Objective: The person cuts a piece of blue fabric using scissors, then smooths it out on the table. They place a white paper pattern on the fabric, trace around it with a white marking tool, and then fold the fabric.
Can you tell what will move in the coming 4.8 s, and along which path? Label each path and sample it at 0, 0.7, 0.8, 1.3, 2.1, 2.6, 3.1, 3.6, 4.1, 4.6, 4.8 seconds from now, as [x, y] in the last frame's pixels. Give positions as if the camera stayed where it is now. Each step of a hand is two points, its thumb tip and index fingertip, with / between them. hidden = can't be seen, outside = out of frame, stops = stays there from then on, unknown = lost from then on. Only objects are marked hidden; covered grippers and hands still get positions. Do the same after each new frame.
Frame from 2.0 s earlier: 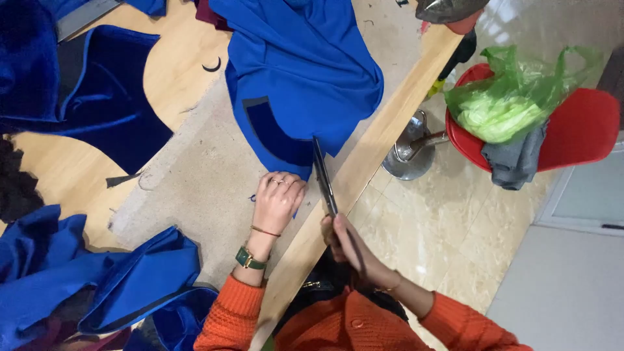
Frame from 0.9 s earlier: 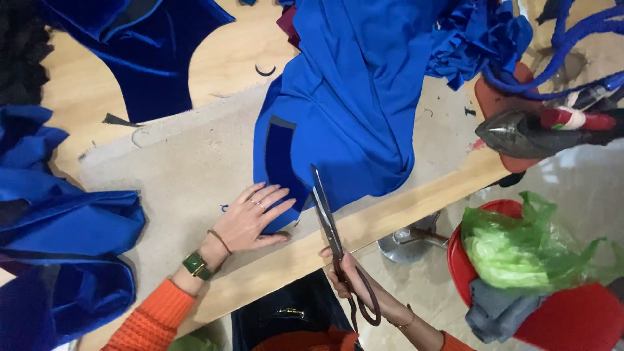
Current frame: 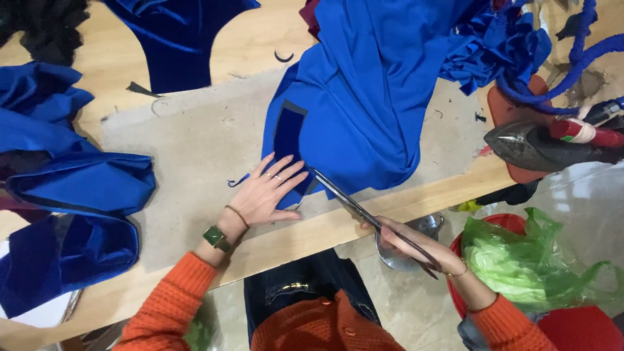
large tailor's scissors: [372, 220] [374, 218] [374, 219] [365, 214] [345, 219] [327, 218] [307, 209] [293, 201] [289, 202] [281, 194] [281, 193]
left hand: [303, 220]/[309, 174] [308, 214]/[312, 172] [308, 213]/[311, 171] [306, 200]/[306, 161] [293, 150]/[300, 133] [293, 147]/[301, 132] [290, 144]/[299, 130] [288, 142]/[297, 124] [287, 128]/[297, 119] [282, 127]/[299, 115] [284, 128]/[301, 115]
right hand: [380, 226]/[359, 232] [378, 221]/[366, 214] [377, 221]/[366, 213] [366, 217]/[357, 234] [349, 220]/[347, 243] [329, 217]/[322, 241] [307, 208]/[291, 228] [292, 202]/[275, 216] [280, 199]/[269, 215] [274, 190]/[262, 209] [275, 187]/[260, 207]

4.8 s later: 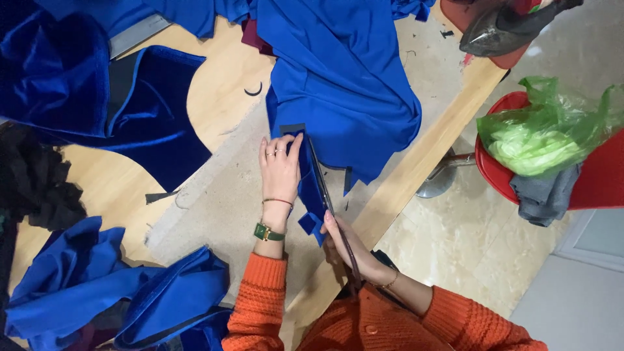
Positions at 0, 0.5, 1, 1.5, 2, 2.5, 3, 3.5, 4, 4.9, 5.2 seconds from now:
large tailor's scissors: [331, 213] [327, 206] [327, 205] [352, 194] [387, 137] [374, 112] [367, 115] [413, 128] [439, 180] [413, 204] [417, 207]
large blue fabric: [341, 83] [341, 83] [341, 83] [341, 83] [341, 83] [341, 83] [341, 83] [341, 83] [345, 39] [348, 62] [347, 62]
left hand: [293, 154]/[301, 135] [294, 156]/[301, 135] [293, 155]/[302, 136] [306, 152]/[303, 135] [324, 167]/[304, 140] [329, 162]/[305, 134] [328, 161]/[303, 133] [317, 179]/[300, 167] [345, 207]/[338, 199] [347, 211]/[337, 202] [343, 210]/[334, 204]
right hand: [326, 211]/[320, 233] [321, 205]/[317, 223] [321, 202]/[316, 221] [364, 199]/[352, 216] [394, 131]/[381, 146] [383, 112]/[360, 114] [370, 118]/[360, 119] [432, 127]/[405, 143] [461, 177]/[433, 188] [432, 210]/[404, 207] [425, 211]/[405, 220]

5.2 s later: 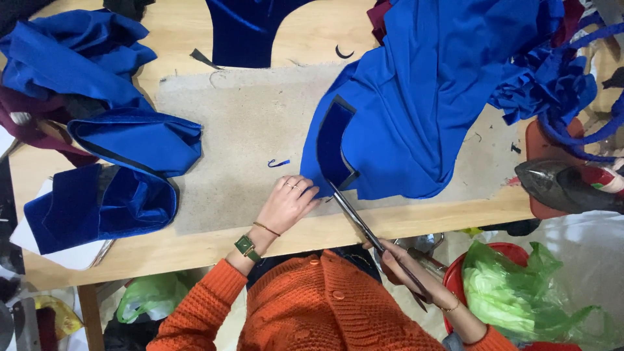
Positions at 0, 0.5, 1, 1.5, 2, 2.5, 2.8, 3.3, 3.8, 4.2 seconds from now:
large tailor's scissors: [377, 244] [361, 240] [342, 231] [320, 218] [310, 208] [298, 192] [296, 182] [293, 165] [296, 161] [325, 180]
large blue fabric: [424, 93] [420, 93] [407, 99] stops
jagged blue fabric offcut: hidden hidden [296, 177] [288, 172] [283, 162] [272, 151] [272, 150] [270, 150] [273, 150] [272, 142]
left hand: [320, 199]/[317, 189] [313, 193]/[313, 187] [299, 178]/[300, 176] [281, 165]/[282, 165] [271, 156]/[272, 151] [258, 139]/[260, 135] [257, 141]/[260, 136] [256, 140]/[259, 136] [260, 141]/[262, 137] [257, 132]/[259, 127]
right hand: [381, 250]/[359, 247] [364, 243]/[346, 249] [348, 235]/[328, 248] [328, 227]/[305, 241] [316, 215]/[293, 225] [302, 198]/[281, 209] [299, 186]/[277, 199] [298, 166]/[275, 181] [302, 161]/[279, 176] [318, 185]/[310, 198]

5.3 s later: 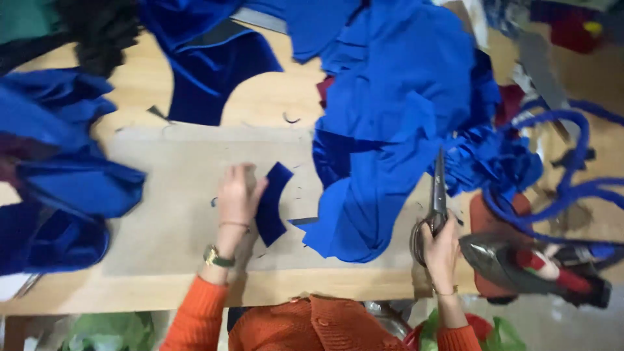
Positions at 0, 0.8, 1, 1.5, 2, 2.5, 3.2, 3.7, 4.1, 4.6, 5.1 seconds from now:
large tailor's scissors: [438, 210] [426, 208] [426, 208] [426, 204] [425, 200] [440, 198] [386, 102] [423, 97] [429, 121] hidden hidden
large blue fabric: [400, 132] [403, 114] [407, 94] [404, 55] [419, 70] [419, 70] [423, 54] [446, 46] [413, 55] stops
curved navy velvet collar piece: [269, 203] [261, 204] [188, 227] [2, 235] outside stops
blue velvet bodice panel: [210, 49] [210, 49] [210, 49] [210, 49] [210, 49] [210, 49] [210, 49] [210, 49] [211, 30] [308, 153] [448, 211]
bunch of black interfacing scraps: [102, 39] [102, 39] [102, 39] [102, 39] [102, 39] [102, 39] [102, 39] [102, 39] [102, 39] [214, 153] [214, 111]
maroon fabric scrap: [325, 91] [325, 91] [325, 91] [325, 91] [325, 91] [325, 91] [352, 87] [397, 85] [389, 90] stops
left hand: [264, 181]/[251, 167] [266, 201]/[249, 179] [183, 219]/[169, 192] [3, 247]/outside [105, 211]/[87, 200] [266, 175]/[256, 148] [267, 170]/[255, 144] [246, 157]/[231, 138] [222, 107]/[227, 93] [311, 209]/[311, 175] [182, 108]/[185, 111]
right hand: [424, 223]/[445, 210] [367, 211]/[364, 193] [426, 138]/[421, 130] [341, 95]/[353, 69] [416, 204]/[437, 192] [433, 216]/[448, 207] [380, 110]/[385, 99] [425, 104]/[427, 86] [358, 152]/[363, 137] [379, 184]/[384, 172] [525, 234]/[540, 216]

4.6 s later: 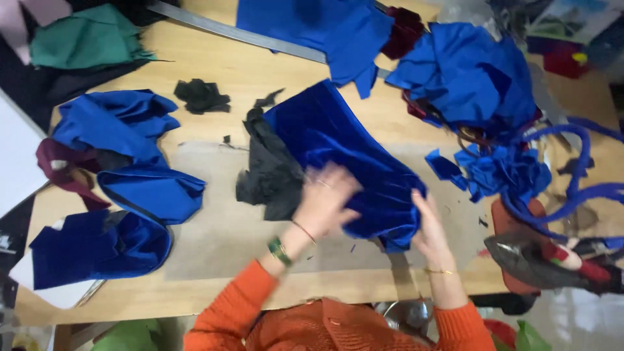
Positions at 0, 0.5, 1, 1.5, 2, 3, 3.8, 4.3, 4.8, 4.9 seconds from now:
blue velvet bodice panel: [346, 166] [483, 211] [478, 262] [369, 231] [386, 226] [394, 260] [477, 271] [353, 133] [330, 140] [330, 141]
bunch of black interfacing scraps: [268, 166] [258, 130] [219, 101] stops
small black interfacing scrap: hidden [241, 215] [239, 209] [194, 100] hidden hidden hidden hidden hidden hidden
left hand: [356, 215]/[357, 183] [236, 127]/[238, 130] [274, 223]/[283, 183] [210, 124]/[209, 99] [382, 197]/[374, 189] [393, 261]/[389, 248] [343, 214]/[340, 178] [314, 179]/[314, 185] [300, 206]/[280, 200] [289, 204]/[281, 205]
right hand: [415, 191]/[416, 181] [560, 224]/[570, 209] [530, 232]/[517, 223] [344, 149]/[348, 137] [475, 155]/[502, 137] [420, 268]/[412, 256] [580, 242]/[603, 244] unknown

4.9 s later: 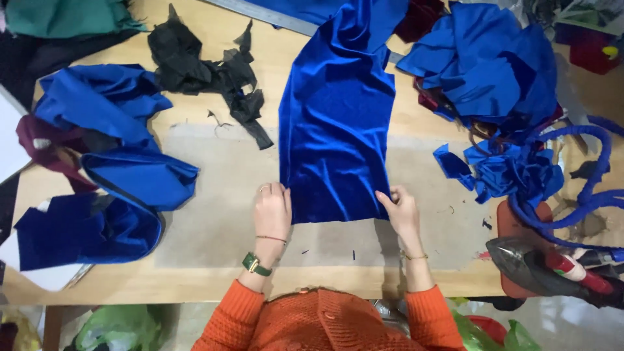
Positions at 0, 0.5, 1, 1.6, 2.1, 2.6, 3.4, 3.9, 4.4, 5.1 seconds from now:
blue velvet bodice panel: [336, 127] [341, 129] [372, 80] [326, 144] [321, 154] [318, 164] [318, 165] [317, 173] [311, 172] [306, 169]
bunch of black interfacing scraps: [216, 76] [216, 76] [216, 76] [216, 76] [216, 76] [211, 72] [201, 66] stops
left hand: [289, 192]/[281, 192] [293, 187]/[287, 188] [316, 47]/[305, 54] [292, 200]/[288, 197] [280, 219]/[278, 212] [247, 132]/[251, 116] [278, 215]/[271, 217] [268, 222]/[268, 216] [259, 220]/[258, 222] [253, 219]/[242, 213]
right hand: [379, 193]/[387, 191] [396, 190]/[414, 176] [449, 66]/[461, 53] [392, 216]/[392, 208] [383, 230]/[385, 216] [303, 96]/[287, 87] [300, 87]/[294, 89] [278, 77]/[292, 75] [263, 84]/[270, 78] [281, 64]/[278, 48]

